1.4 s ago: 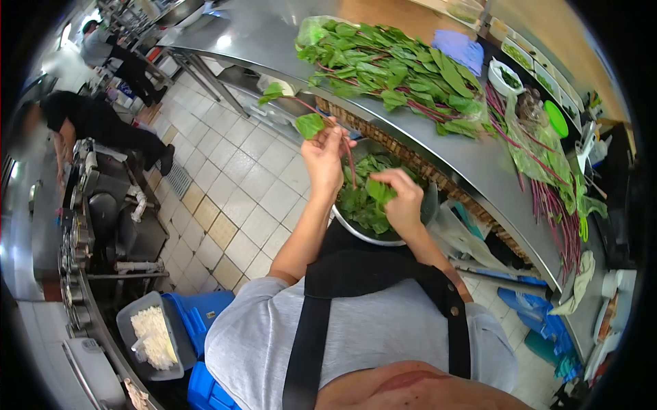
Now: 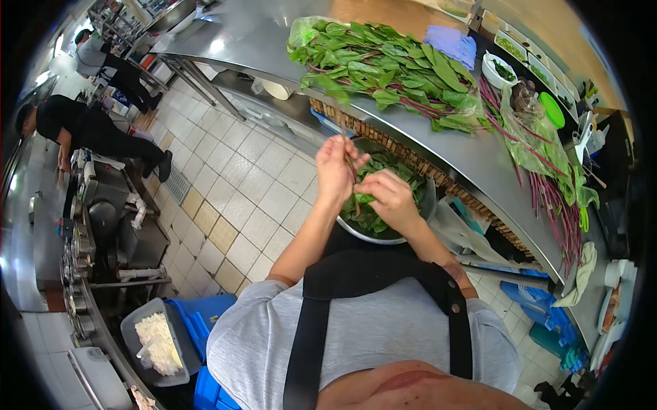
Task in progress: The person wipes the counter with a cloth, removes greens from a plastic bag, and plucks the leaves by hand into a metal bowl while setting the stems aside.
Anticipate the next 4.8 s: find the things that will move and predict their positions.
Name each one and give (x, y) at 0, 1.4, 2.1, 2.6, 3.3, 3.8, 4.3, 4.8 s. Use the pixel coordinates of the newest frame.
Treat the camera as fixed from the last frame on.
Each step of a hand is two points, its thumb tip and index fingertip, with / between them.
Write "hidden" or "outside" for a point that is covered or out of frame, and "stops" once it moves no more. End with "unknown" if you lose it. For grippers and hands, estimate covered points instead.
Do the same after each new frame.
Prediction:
thin red leafy stem: (348, 160) (403, 149) (406, 139) (548, 142) hidden hidden hidden hidden
purple leafy stem: hidden hidden hidden hidden (418, 125) (369, 121) (353, 109) (351, 122)
left hand: (343, 136)/(350, 142) (393, 150)/(396, 154) (408, 103)/(414, 108) (556, 118)/(565, 111) (417, 141)/(425, 153) (373, 130)/(383, 133) (356, 117)/(364, 117) (352, 111)/(361, 111)
right hand: (371, 195)/(364, 185) (430, 141)/(425, 139) (376, 192)/(371, 190) (380, 212)/(378, 197) (454, 166)/(458, 162) (411, 190)/(414, 187) (395, 188)/(395, 168) (384, 179)/(390, 175)

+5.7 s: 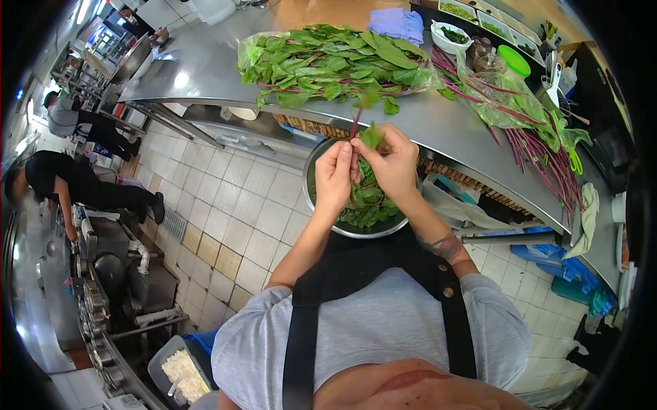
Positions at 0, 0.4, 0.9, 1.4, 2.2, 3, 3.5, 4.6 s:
purple leafy stem: (353, 138) (332, 131) (340, 158) (344, 136) (513, 97) stops
reddish-brown leafy stem: hidden hidden hidden hidden (371, 88) (332, 59) (307, 116) (302, 147)
left hand: (345, 144)/(361, 151) (329, 134)/(342, 139) (346, 159)/(344, 155) (352, 143)/(354, 147) (394, 102)/(392, 94) (330, 62)/(332, 53) (315, 112)/(306, 99) (319, 164)/(312, 148)
right hand: (358, 143)/(365, 142) (362, 184)/(359, 172) (369, 153)/(365, 141) (378, 162)/(376, 159) (359, 205)/(354, 192) (376, 96)/(380, 62) (372, 89)/(378, 68) (322, 158)/(319, 154)

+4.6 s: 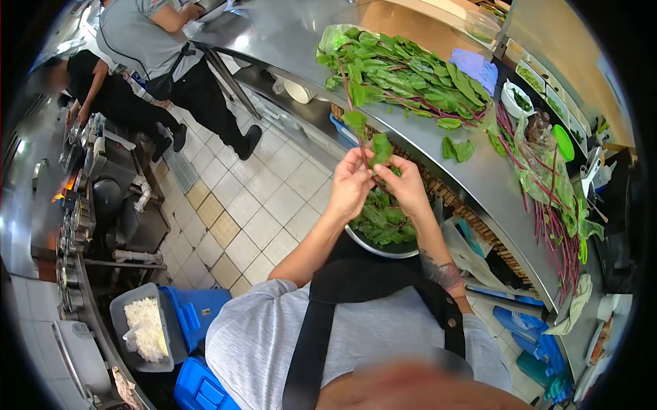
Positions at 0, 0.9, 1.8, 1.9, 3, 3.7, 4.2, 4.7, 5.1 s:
reddish-brown leafy stem: (362, 149) (374, 142) (368, 153) (380, 157) (392, 151) (386, 155) (375, 155) (398, 178) (397, 170)
left hand: (372, 170)/(372, 154) (376, 156)/(380, 155) (363, 142)/(371, 144) (377, 152)/(384, 154) (381, 165)/(383, 166) (378, 153)/(386, 155) (373, 156)/(374, 157) (393, 181)/(394, 176) (390, 170)/(391, 166)
right hand: (376, 166)/(374, 162) (400, 169)/(400, 166) (393, 198)/(396, 186) (400, 176)/(402, 165) (392, 156)/(410, 148) (392, 180)/(390, 169) (401, 217)/(394, 187) (412, 183)/(415, 175) (409, 181)/(410, 179)

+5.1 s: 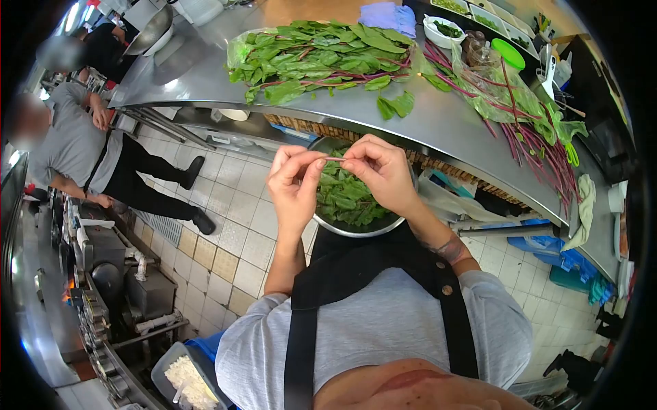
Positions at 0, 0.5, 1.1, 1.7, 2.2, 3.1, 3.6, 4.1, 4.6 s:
reddish-brown leafy stem: (326, 159) (236, 166) (292, 173) (508, 58) (498, 83) hidden hidden hidden hidden
pale green leafy stem: hidden hidden hidden (335, 82) (305, 93) (294, 129) (302, 136) (319, 153) (315, 132)
left hand: (323, 161)/(322, 156) (233, 159)/(238, 156) (262, 143)/(269, 136) (339, 90)/(337, 77) (326, 96)/(323, 86) (287, 130)/(291, 125) (296, 138)/(302, 135) (308, 157)/(312, 154) (308, 139)/(315, 134)
right hand: (347, 163)/(348, 160) (363, 158)/(364, 131) (363, 189)/(359, 172) (527, 100)/(532, 82) (448, 115)/(455, 90) (348, 96)/(346, 90) (385, 114)/(378, 117) (409, 91)/(400, 74) (352, 131)/(348, 120)

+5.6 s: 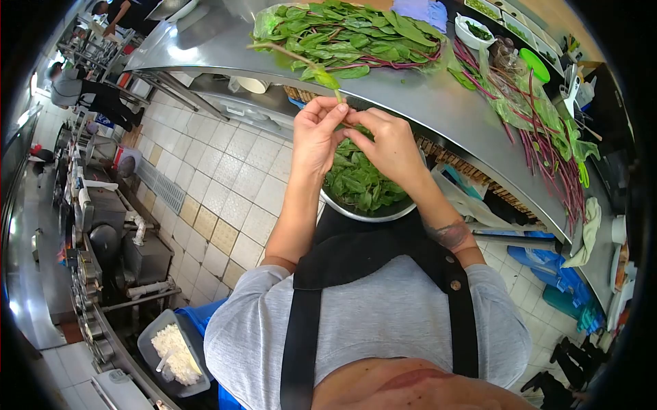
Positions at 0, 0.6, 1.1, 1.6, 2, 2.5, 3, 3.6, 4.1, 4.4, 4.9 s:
pale green leafy stem: (340, 100) (349, 110) (338, 107) (311, 88) (296, 85) (422, 44) (515, 90) (520, 99) hidden hidden hidden
thick purple leafy stem: hidden hidden hidden hidden hidden hidden hidden (393, 57) (369, 32) (345, 96) (335, 112)
left hand: (341, 104)/(342, 101) (347, 106)/(350, 102) (337, 93)/(343, 88) (308, 77)/(306, 74) (292, 85)/(289, 80) (417, 60)/(416, 49) (501, 94)/(507, 88) (411, 63)/(414, 58) (354, 40)/(370, 30) (349, 103)/(358, 96) (341, 114)/(329, 99)
right hand: (347, 136)/(350, 121) (367, 110)/(363, 119) (350, 134)/(349, 128) (359, 130)/(350, 133) (382, 110)/(373, 111) (360, 180)/(362, 148) (362, 199)/(356, 170) (359, 195)/(353, 171) (416, 80)/(407, 73) (383, 108)/(376, 121) (359, 139)/(345, 144)

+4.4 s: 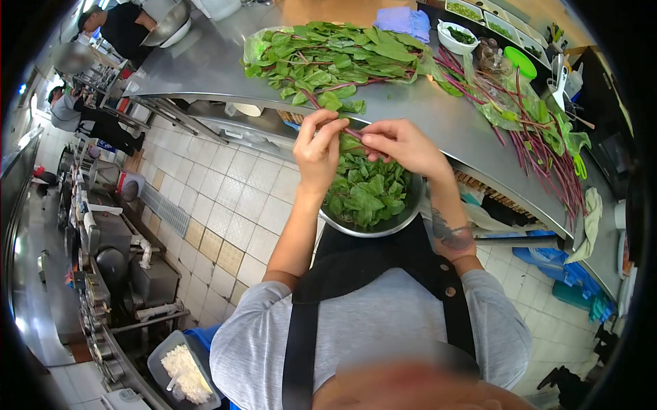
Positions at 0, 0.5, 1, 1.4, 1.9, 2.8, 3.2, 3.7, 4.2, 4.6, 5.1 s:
thick purple leafy stem: (331, 119) (323, 135) (288, 127) (287, 125) (287, 128) (273, 124) (313, 128) (264, 122) (315, 126) (331, 131) (317, 128)
large green leaf: hidden hidden (371, 180) (373, 206) (374, 210) (360, 137) hidden hidden hidden hidden hidden
left hand: (335, 125)/(343, 118) (329, 137)/(317, 122) (292, 130)/(287, 120) (288, 126)/(283, 117) (278, 125)/(276, 119) (270, 125)/(273, 119) (302, 126)/(313, 123) (266, 120)/(272, 118) (317, 133)/(322, 129) (333, 142)/(337, 135) (318, 135)/(327, 132)
right hand: (368, 128)/(363, 140) (348, 159)/(336, 165) (348, 171)/(342, 163) (357, 188)/(344, 186) (356, 198)/(344, 195) (372, 131)/(347, 144) (333, 155)/(331, 140) (355, 168)/(354, 157) (342, 174)/(344, 164) (350, 146)/(353, 138) (341, 190)/(338, 176)

